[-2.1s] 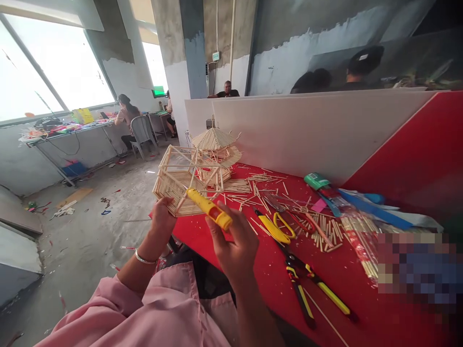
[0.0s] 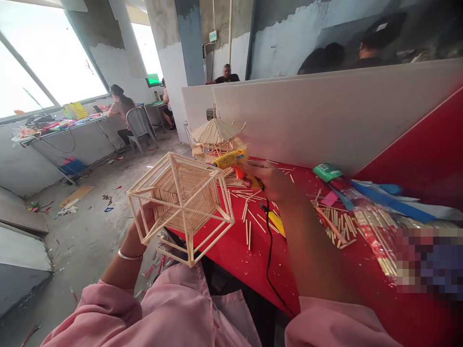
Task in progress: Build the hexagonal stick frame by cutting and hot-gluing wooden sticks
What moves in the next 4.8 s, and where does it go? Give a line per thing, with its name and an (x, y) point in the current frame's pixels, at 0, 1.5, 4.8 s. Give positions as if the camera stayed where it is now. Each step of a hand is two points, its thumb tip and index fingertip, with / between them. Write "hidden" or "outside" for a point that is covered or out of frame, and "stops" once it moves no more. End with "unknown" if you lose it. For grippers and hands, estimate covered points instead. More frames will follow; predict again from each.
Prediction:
hexagonal wooden stick frame: (181, 204) (187, 196) (195, 227)
yellow hot glue gun: (234, 161) (265, 202) (229, 162)
left hand: (164, 201)/(164, 193) (166, 200)/(167, 188) (180, 213)/(186, 199)
right hand: (239, 163)/(240, 173) (267, 215)/(263, 202) (231, 167)/(236, 176)

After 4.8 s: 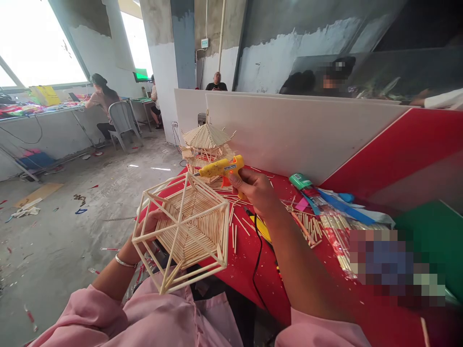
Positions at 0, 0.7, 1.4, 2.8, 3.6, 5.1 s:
hexagonal wooden stick frame: (184, 231) (187, 220) (187, 208) (177, 194) (173, 192) (190, 199)
yellow hot glue gun: (225, 169) (224, 172) (199, 188) (240, 190) (208, 200) (242, 233)
left hand: (170, 217)/(177, 202) (167, 216)/(175, 208) (165, 210)/(169, 197) (151, 203)/(153, 194) (150, 201)/(152, 193) (162, 205)/(163, 218)
right hand: (228, 174)/(231, 183) (224, 183)/(229, 189) (206, 196)/(197, 181) (230, 199)/(236, 195) (208, 207)/(205, 194) (236, 239)/(240, 245)

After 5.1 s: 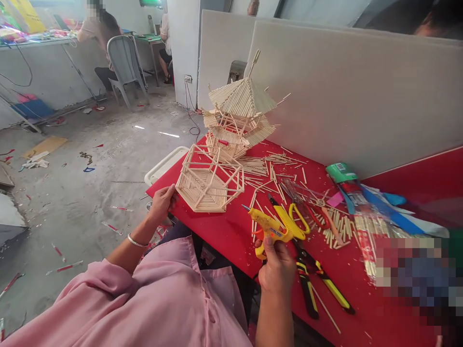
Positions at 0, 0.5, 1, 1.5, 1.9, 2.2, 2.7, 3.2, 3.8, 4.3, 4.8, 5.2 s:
hexagonal wooden stick frame: (209, 179) (205, 187) (205, 187) (205, 187) (205, 188) (208, 186) stops
yellow hot glue gun: (268, 226) (210, 240) (199, 239) (216, 246) (270, 236) (265, 238) (267, 242) stops
left hand: (177, 183)/(177, 196) (177, 203)/(176, 210) (188, 234)/(187, 239) unknown
right hand: (265, 235)/(264, 237) (214, 250)/(215, 238) (202, 248)/(199, 235) (210, 257)/(214, 249) (265, 240)/(266, 246) (249, 242)/(259, 236) (215, 214)/(223, 207) (208, 215)/(209, 210) (205, 217)/(204, 210) (203, 218)/(203, 210) (199, 222)/(201, 208) (199, 223)/(200, 210)

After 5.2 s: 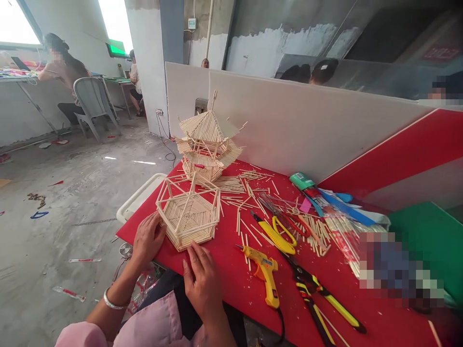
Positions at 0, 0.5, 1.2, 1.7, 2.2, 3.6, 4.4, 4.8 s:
left hand: (164, 224)/(166, 215) (163, 224)/(165, 219) (165, 224)/(166, 215) (165, 224)/(165, 220) (167, 227)/(165, 229) (167, 232)/(168, 232) stops
right hand: (187, 261)/(186, 244) (187, 260)/(186, 245) (184, 263)/(182, 248) (189, 259)/(188, 243) (194, 255)/(197, 237) stops

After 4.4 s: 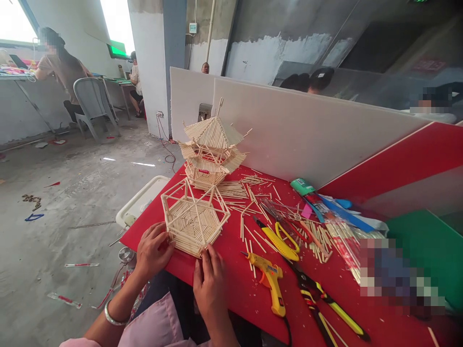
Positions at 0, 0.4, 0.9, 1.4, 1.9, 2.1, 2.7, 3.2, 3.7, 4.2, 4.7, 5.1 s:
left hand: (171, 239)/(171, 242) (171, 239)/(171, 242) (171, 239)/(171, 242) (171, 237)/(171, 242) (171, 237)/(172, 241) (171, 237)/(172, 241) (171, 237)/(172, 241) (170, 234)/(172, 234) (180, 249)/(179, 241) (178, 239)/(180, 241) stops
right hand: (199, 261)/(199, 247) (199, 261)/(199, 247) (198, 261)/(199, 247) (197, 261)/(198, 247) (198, 261)/(199, 246) (198, 261)/(198, 247) (198, 261)/(198, 247) (197, 262)/(196, 248) (205, 262)/(215, 243) (203, 256)/(212, 237) stops

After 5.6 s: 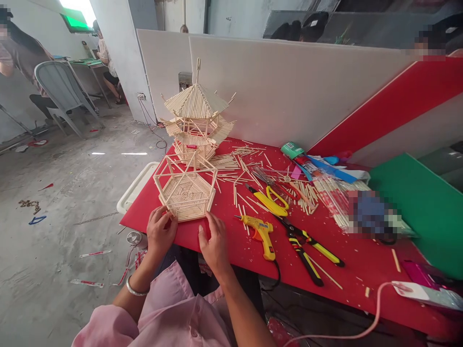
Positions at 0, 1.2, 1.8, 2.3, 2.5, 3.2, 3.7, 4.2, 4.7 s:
short wooden stick: hidden hidden hidden hidden hidden hidden (221, 178) (183, 220) (183, 217)
right hand: (203, 226)/(206, 208) (203, 226)/(202, 212) (202, 227)/(200, 214) (201, 228)/(200, 214) (200, 230)/(199, 214) (228, 193)/(226, 192) (223, 187)/(223, 188) (183, 216)/(186, 220) (185, 211)/(187, 215)

